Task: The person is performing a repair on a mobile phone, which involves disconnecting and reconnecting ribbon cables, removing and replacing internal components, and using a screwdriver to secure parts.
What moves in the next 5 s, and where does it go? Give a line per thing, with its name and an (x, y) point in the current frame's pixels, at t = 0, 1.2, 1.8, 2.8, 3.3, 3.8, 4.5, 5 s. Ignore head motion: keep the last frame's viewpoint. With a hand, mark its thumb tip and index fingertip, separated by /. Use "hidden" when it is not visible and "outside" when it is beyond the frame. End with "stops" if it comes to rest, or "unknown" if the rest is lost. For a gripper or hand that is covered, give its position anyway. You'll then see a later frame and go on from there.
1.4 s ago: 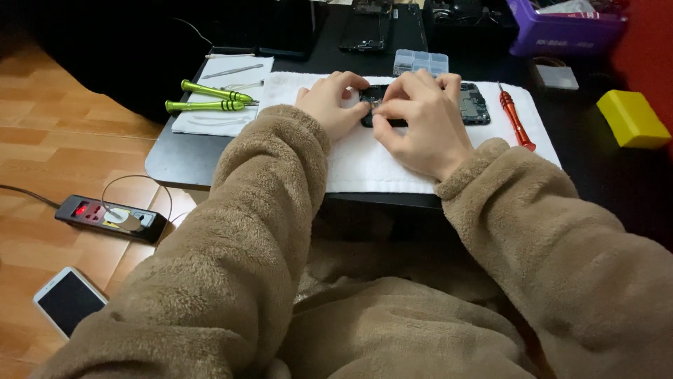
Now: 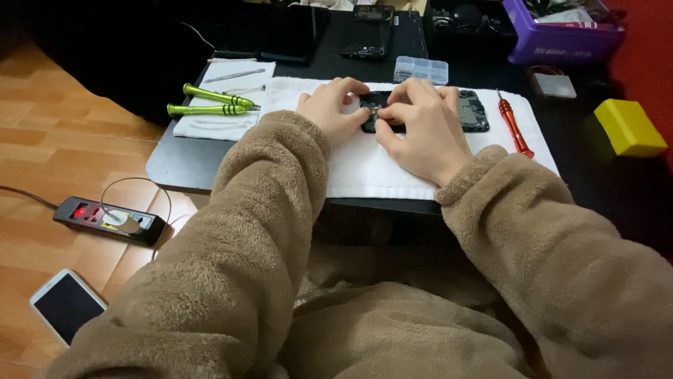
left hand: (368, 112)/(368, 91) (368, 111)/(368, 91) (367, 108)/(368, 90) (359, 114)/(369, 87) (358, 107)/(363, 96) (346, 98)/(360, 104) (356, 100)/(356, 103) (351, 99)/(360, 96)
right hand: (375, 122)/(381, 123) (383, 120)/(382, 123) (381, 119)/(388, 136) (388, 122)/(379, 124) (386, 124)/(378, 132) (418, 100)/(410, 93) (450, 88)/(443, 86) (457, 88)/(450, 85)

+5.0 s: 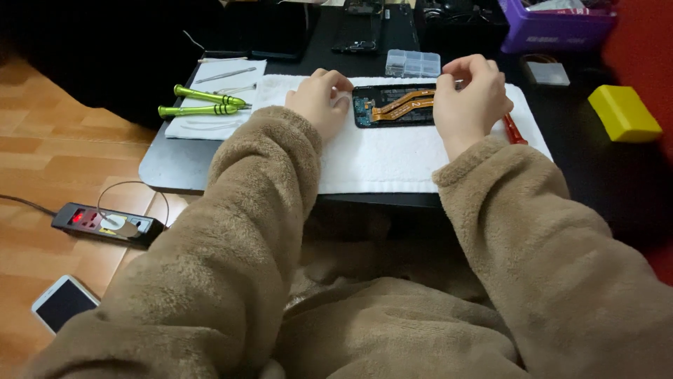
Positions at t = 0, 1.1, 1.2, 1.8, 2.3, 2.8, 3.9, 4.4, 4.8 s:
black plastic phone midframe: (359, 28) (348, 23) (348, 20) (340, 12) (381, 20) (431, 45) (423, 31) stops
left hand: (343, 95)/(352, 92) (360, 55)/(346, 84) (358, 54)/(343, 82) (343, 53)/(346, 47) (369, 71)/(361, 81) (379, 92)/(365, 104) (358, 58)/(354, 43) stops
right hand: (450, 81)/(442, 78) (430, 86)/(425, 88) (430, 85)/(424, 88) (431, 83)/(421, 86) (438, 53)/(441, 44) (471, 61)/(489, 38) (463, 57)/(477, 38) (455, 56)/(474, 43) (449, 61)/(474, 43)

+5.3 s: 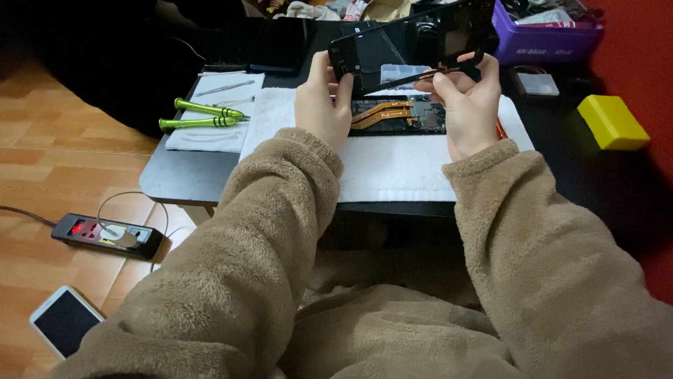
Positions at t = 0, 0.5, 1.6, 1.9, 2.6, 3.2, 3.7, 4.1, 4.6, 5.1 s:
black plastic phone midframe: (409, 48) (411, 48) (419, 54) (415, 50) (411, 49) (404, 53) (372, 58) (385, 58) (392, 67) (391, 65)
left hand: (349, 75)/(343, 63) (350, 75)/(345, 62) (354, 77)/(350, 65) (352, 77)/(348, 65) (352, 77)/(348, 61) (354, 77)/(351, 77) (321, 65)/(324, 69) (330, 66)/(332, 70) (323, 62)/(326, 49) (294, 56)/(329, 47)
right hand: (441, 76)/(461, 60) (449, 73)/(462, 58) (454, 77)/(465, 67) (442, 81)/(463, 64) (440, 79)/(461, 60) (439, 82)/(456, 60) (453, 81)/(451, 60) (444, 80)/(445, 63) (447, 83)/(436, 70) (468, 55)/(446, 66)

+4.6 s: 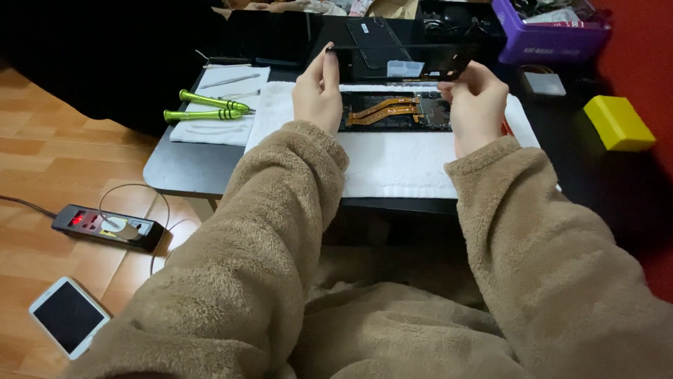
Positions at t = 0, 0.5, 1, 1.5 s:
left hand: (331, 56)/(334, 43) (303, 48)/(337, 40) (321, 45)/(342, 53) (324, 48)/(347, 58)
right hand: (455, 80)/(445, 67) (478, 51)/(455, 63) stops

